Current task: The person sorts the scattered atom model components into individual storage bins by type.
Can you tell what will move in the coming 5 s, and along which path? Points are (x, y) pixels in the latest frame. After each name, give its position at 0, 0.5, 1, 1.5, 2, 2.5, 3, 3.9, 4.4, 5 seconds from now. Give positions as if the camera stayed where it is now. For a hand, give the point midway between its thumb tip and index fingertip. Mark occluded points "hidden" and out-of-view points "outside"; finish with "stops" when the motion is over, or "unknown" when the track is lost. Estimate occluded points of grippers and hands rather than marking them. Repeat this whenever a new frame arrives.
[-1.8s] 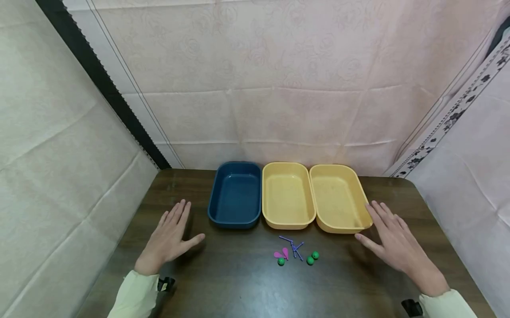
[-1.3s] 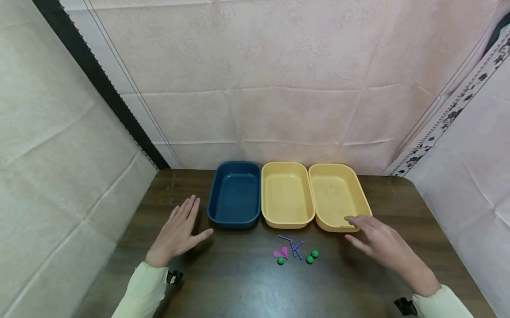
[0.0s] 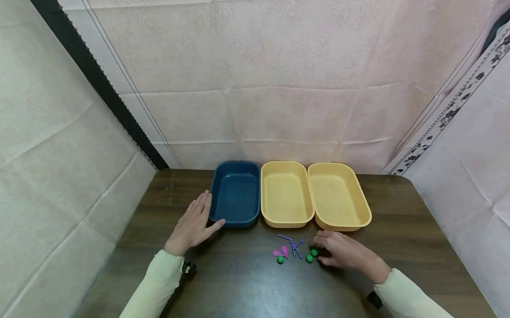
green atom ball: (314, 253) (314, 252) (317, 248) (313, 235) (304, 222) (287, 210) (265, 201) (244, 200) (247, 214) hidden
right hand: (313, 253) (313, 255) (314, 250) (311, 239) (303, 225) (286, 215) (263, 205) (242, 200) (253, 198) (283, 214)

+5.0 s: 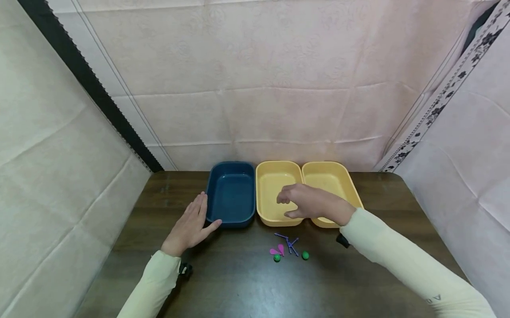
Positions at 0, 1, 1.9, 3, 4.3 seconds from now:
green atom ball: (305, 255) (305, 255) (303, 249) (281, 213) (247, 196)
right hand: (279, 211) (304, 256) (302, 253) (280, 218) (244, 198)

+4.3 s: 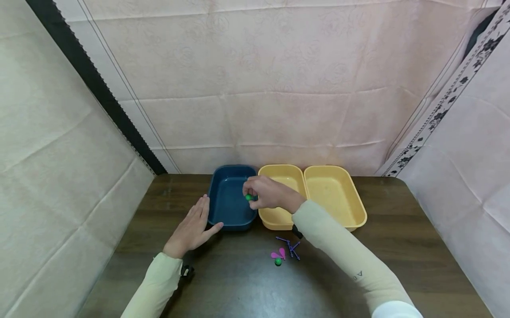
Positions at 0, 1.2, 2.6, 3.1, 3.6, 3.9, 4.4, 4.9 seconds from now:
green atom ball: (249, 198) (244, 220) stops
green atom ball: (278, 262) (278, 262) (278, 262) (278, 261) (280, 258) (279, 253) (271, 240) (260, 223)
right hand: (246, 201) (255, 204) (277, 260) (275, 264) (277, 262) (278, 259) (269, 245) (257, 227)

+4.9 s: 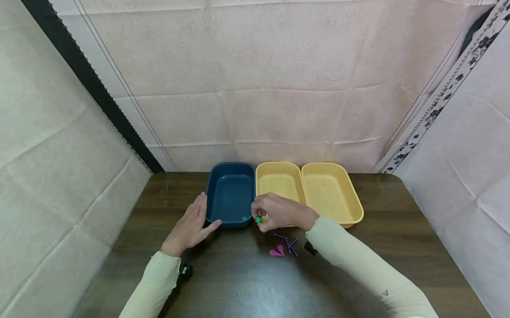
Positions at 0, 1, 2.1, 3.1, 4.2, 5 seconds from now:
green atom ball: (258, 220) (246, 203) (249, 212) hidden hidden hidden
right hand: (255, 224) (242, 206) (279, 218) (294, 242) (298, 244) (302, 237)

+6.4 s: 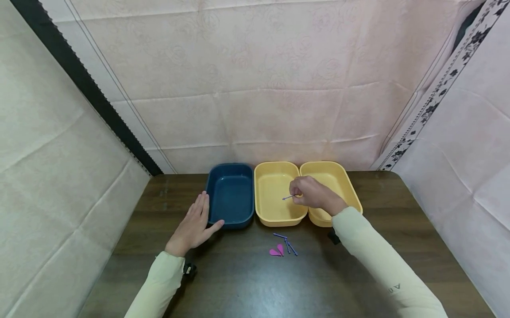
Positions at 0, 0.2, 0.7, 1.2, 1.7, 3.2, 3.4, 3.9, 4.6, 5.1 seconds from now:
purple bond stick: (288, 198) (286, 196) (284, 208) (284, 208) hidden hidden hidden hidden hidden hidden
purple bond stick: (293, 250) (293, 250) (293, 250) (293, 250) (293, 250) (297, 241) (300, 238) (299, 222) (290, 198) (285, 196)
right hand: (292, 198) (289, 197) (293, 203) (297, 223) (297, 245) (301, 244) (302, 241) (303, 226) (295, 200) (288, 199)

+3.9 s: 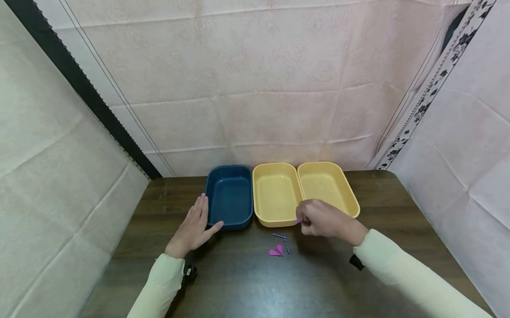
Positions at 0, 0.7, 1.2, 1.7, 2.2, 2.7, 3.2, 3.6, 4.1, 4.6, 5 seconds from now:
purple bond stick: (297, 220) (289, 197) (284, 195) (285, 209) (285, 209) (285, 209) hidden hidden hidden hidden hidden
purple bond stick: (287, 247) (287, 247) (287, 247) (287, 247) (287, 247) (287, 247) (287, 247) (287, 245) (286, 245) (287, 240) (289, 228)
right hand: (302, 225) (293, 200) (286, 199) (284, 199) (287, 214) (291, 237) (288, 250) (290, 251) (293, 250) (293, 243) (293, 229)

